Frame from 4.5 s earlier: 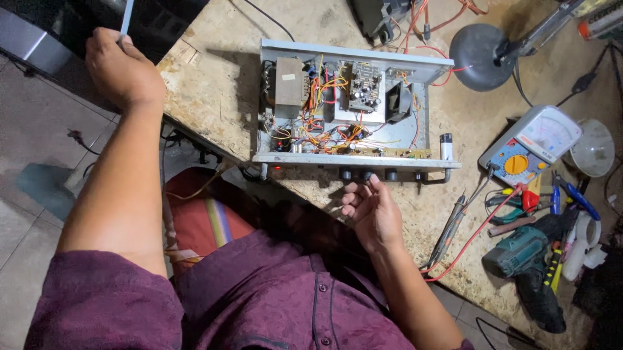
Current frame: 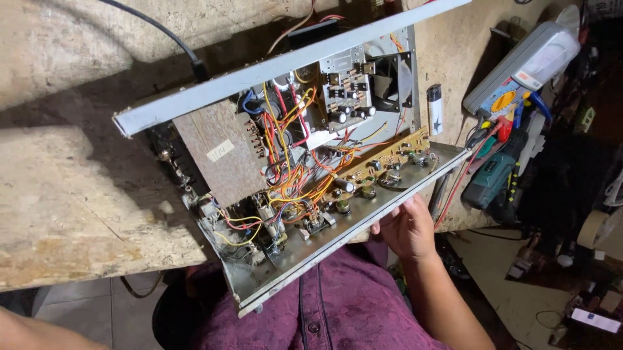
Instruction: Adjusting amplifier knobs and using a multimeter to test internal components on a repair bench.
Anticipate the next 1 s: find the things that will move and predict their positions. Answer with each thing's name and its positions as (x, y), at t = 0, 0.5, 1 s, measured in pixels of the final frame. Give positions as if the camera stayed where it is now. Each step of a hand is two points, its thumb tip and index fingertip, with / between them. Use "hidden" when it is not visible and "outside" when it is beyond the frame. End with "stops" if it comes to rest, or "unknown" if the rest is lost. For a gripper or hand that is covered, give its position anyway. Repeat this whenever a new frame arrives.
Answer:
right hand: (405, 203)/(394, 207) (412, 191)/(395, 190) (428, 188)/(414, 191)

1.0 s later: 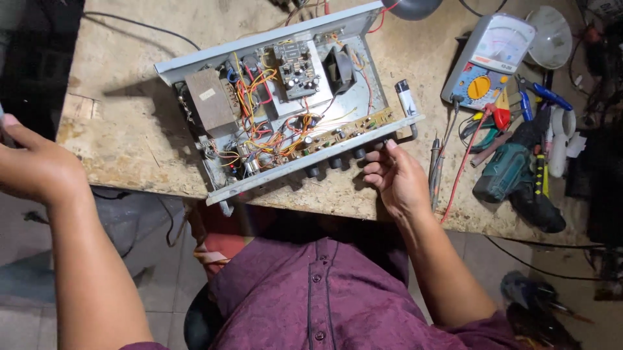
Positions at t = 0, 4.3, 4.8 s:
right hand: (388, 143)/(380, 150) (362, 138)/(378, 130) (377, 138)/(386, 138)

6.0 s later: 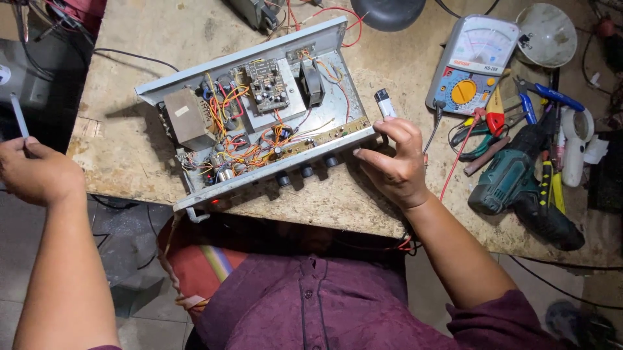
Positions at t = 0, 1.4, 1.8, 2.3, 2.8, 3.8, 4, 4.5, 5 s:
right hand: (355, 156)/(358, 150) (329, 161)/(324, 163) (330, 162)/(323, 164) (334, 163)/(330, 162) (335, 162)/(331, 162) (382, 145)/(389, 134) (397, 136)/(402, 133) (354, 153)/(364, 150) (351, 152)/(356, 152)

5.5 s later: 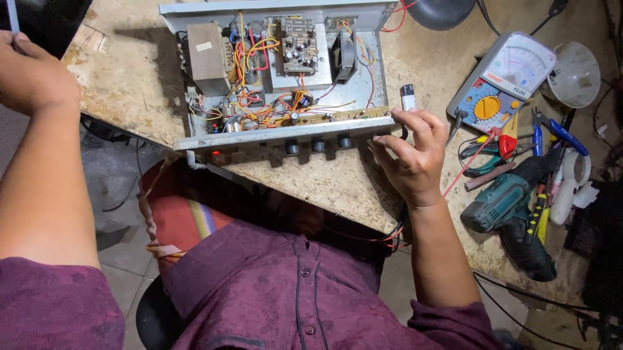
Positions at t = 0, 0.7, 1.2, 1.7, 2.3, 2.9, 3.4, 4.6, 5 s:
left hand: (15, 34)/(26, 43) (15, 38)/(18, 41) stops
right hand: (370, 135)/(380, 139) (370, 137)/(376, 136) (369, 136)/(377, 137) (369, 137)/(375, 137) (370, 140)/(375, 137) (370, 141)/(374, 139) (369, 142)/(373, 139) (396, 137)/(418, 125) (405, 132)/(420, 123)

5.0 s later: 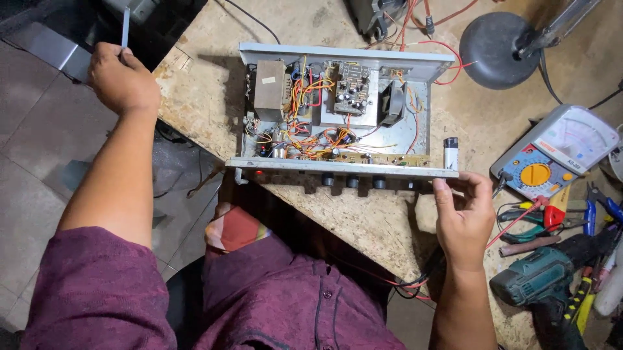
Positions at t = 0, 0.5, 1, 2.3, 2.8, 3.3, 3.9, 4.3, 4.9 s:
thin gray-blue phone: (126, 27) (124, 32) hidden (126, 35) (125, 38) (125, 41) (125, 29) (126, 29) (128, 33)
right hand: (441, 183)/(458, 177) (414, 191)/(421, 198) (402, 188)/(408, 193) (411, 188)/(415, 187) (410, 190)/(414, 189) (409, 190)/(414, 188) (427, 186)/(438, 203) (441, 187)/(438, 192) (422, 202)/(425, 203)

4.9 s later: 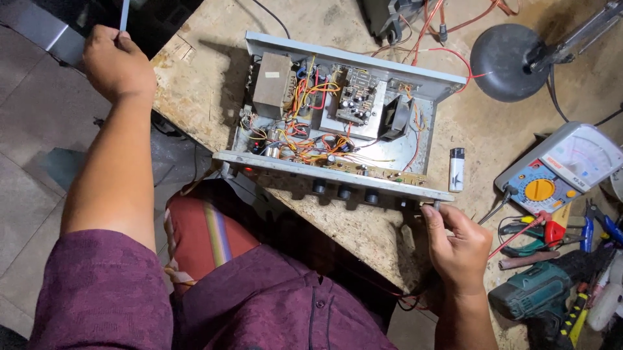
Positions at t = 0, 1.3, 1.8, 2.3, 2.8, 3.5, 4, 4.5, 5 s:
open metal amplifier chassis: (339, 120) (325, 121) (320, 125) stops
thin red wire: (466, 63) (466, 63) (466, 63) (466, 63) (466, 63) (493, 101) (458, 107) stops
right hand: (427, 211)/(430, 212) (387, 236)/(397, 237) (419, 228)/(412, 235) (422, 226)/(415, 236) (466, 174)/(468, 159) (536, 83)/(529, 81) (502, 140)/(527, 128) (454, 168)/(462, 159) (429, 182)/(439, 173)

